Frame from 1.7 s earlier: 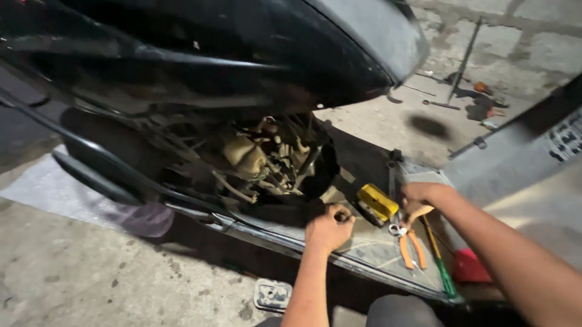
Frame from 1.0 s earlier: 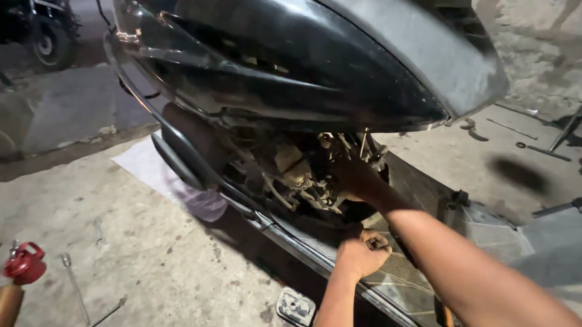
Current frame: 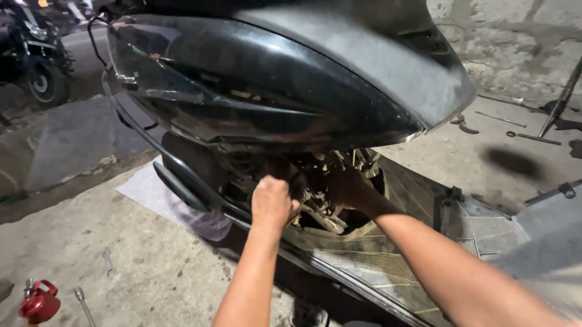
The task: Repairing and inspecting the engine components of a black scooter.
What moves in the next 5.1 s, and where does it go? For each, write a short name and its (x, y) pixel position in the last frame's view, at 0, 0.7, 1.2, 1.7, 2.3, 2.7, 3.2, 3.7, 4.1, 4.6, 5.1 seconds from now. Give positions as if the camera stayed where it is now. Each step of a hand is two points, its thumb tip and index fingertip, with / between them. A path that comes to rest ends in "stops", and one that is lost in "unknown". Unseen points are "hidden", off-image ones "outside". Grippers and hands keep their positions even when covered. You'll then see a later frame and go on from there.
left hand: (291, 198)/(282, 193) (287, 190)/(278, 184) (289, 194)/(286, 181) (286, 199)/(273, 177) (272, 193)/(276, 170) (287, 210)/(262, 184) (298, 227)/(283, 205) (290, 228)/(283, 211) (289, 228)/(281, 216) (291, 225)/(287, 213) (297, 222)/(290, 210)
right hand: (333, 192)/(331, 182) (304, 197)/(307, 187) (304, 205)/(309, 186) (307, 204)/(305, 185) (316, 213)/(311, 205) (309, 213)/(314, 197) (310, 215)/(311, 195) (307, 206)/(309, 197) (306, 218)/(311, 197) (302, 214)/(311, 191) (310, 207)/(315, 206)

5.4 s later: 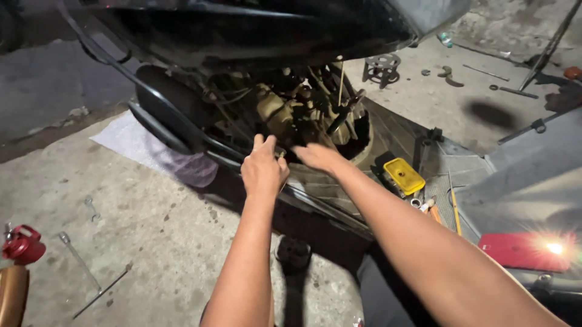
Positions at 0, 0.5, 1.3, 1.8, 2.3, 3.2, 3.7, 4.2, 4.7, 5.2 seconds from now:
left hand: (282, 160)/(275, 148) (277, 152)/(269, 144) (274, 133)/(256, 108) (277, 125)/(275, 129) (281, 125)/(275, 129) (268, 118)/(267, 121) (258, 117)/(271, 105) (254, 122)/(269, 104) (255, 122)/(269, 104) (275, 120)/(271, 122)
right hand: (295, 149)/(303, 154) (293, 143)/(295, 131) (299, 141)/(299, 131) (294, 143)/(298, 127) (298, 141)/(297, 128) (298, 141)/(300, 127) (290, 137)/(288, 124) (295, 149)/(293, 147) (290, 143)/(287, 129) (294, 144)/(296, 140)

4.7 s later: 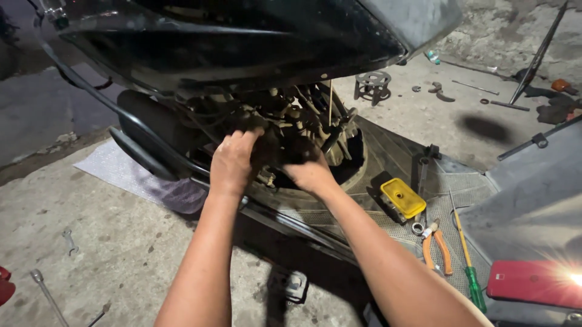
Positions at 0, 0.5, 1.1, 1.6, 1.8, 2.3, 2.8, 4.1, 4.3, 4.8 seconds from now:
left hand: (246, 149)/(259, 131) (266, 146)/(261, 149) (256, 144)/(257, 145) (248, 148)/(255, 140) (265, 175)/(259, 156) (280, 188)/(268, 164) (268, 165)/(264, 141) (270, 161)/(261, 139) (265, 158)/(261, 148) (266, 155)/(264, 156)
right hand: (282, 169)/(279, 155) (287, 169)/(289, 165) (300, 179)/(294, 174) (287, 166)/(296, 171) (295, 176)/(300, 176) (295, 177)/(292, 169) (298, 173)/(291, 169) (300, 170)/(293, 168) (296, 171)/(288, 168) (295, 173)/(290, 173)

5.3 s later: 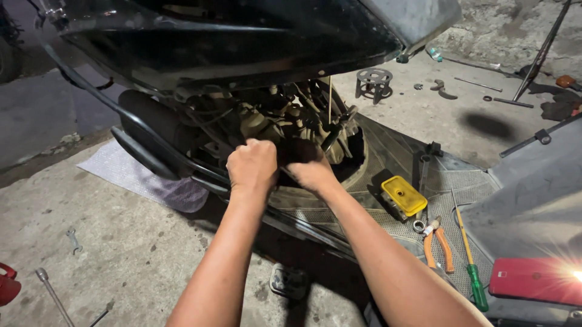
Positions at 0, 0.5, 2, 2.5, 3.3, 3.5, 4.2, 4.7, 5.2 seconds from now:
left hand: (262, 152)/(260, 154) (271, 156)/(270, 160) (256, 159)/(250, 162) (270, 159)/(255, 142) (257, 147)/(247, 139) (256, 150)/(244, 136) (271, 125)/(259, 104) (259, 135)/(264, 111) (270, 132)/(268, 112)
right hand: (288, 166)/(290, 161) (290, 164)/(287, 156) (289, 173)/(275, 166) (287, 166)/(284, 153) (287, 166)/(289, 147) (286, 166)/(287, 154) (293, 172)/(283, 167) (290, 159)/(290, 146) (296, 164)/(295, 150)

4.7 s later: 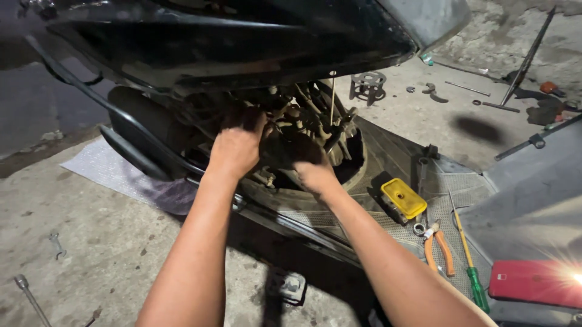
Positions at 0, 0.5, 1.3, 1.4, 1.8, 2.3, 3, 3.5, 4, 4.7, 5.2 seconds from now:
beige metal engine cover: (261, 129) (264, 134) (267, 133) (267, 134) (267, 137) (269, 137) (281, 134) (295, 131) (298, 136) (291, 143) (284, 142)
left hand: (256, 137)/(261, 112) (267, 134)/(266, 114) (274, 129)/(265, 112) (273, 131)/(264, 113) (273, 132)/(265, 111) (269, 127)/(265, 118) (284, 132)/(276, 119) (296, 134)/(291, 114) (304, 133)/(300, 104) (291, 155)/(285, 134) (279, 157)/(272, 153)
right hand: (288, 163)/(287, 149) (292, 166)/(291, 152) (292, 175)/(289, 173) (293, 174)/(291, 173) (291, 175)/(290, 176) (290, 175)/(279, 162) (308, 171)/(300, 164) (310, 167)/(300, 160) (307, 160)/(300, 150) (317, 182)/(312, 182) (305, 178)/(302, 182)

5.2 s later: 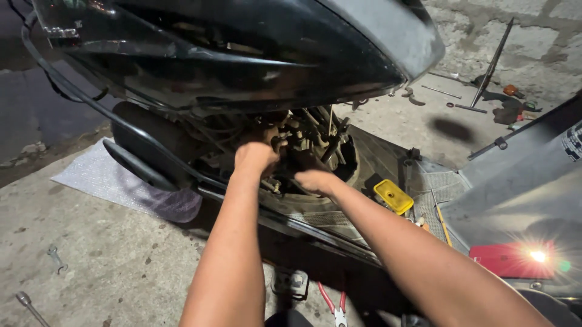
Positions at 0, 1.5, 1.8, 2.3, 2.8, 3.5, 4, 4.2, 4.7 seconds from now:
left hand: (275, 157)/(267, 154) (267, 151)/(263, 129) (268, 149)/(258, 137) (269, 150)/(255, 147) (271, 147)/(255, 143) (270, 148)/(262, 128) (272, 147)/(260, 134) (273, 146)/(261, 132) (270, 148)/(258, 137)
right hand: (297, 178)/(293, 181) (293, 179)/(285, 180) (292, 181)/(290, 181) (294, 181)/(290, 182) (293, 191)/(287, 192) (293, 181)/(289, 180) (294, 181)/(290, 181) (295, 182)/(289, 182) (291, 181)/(286, 182)

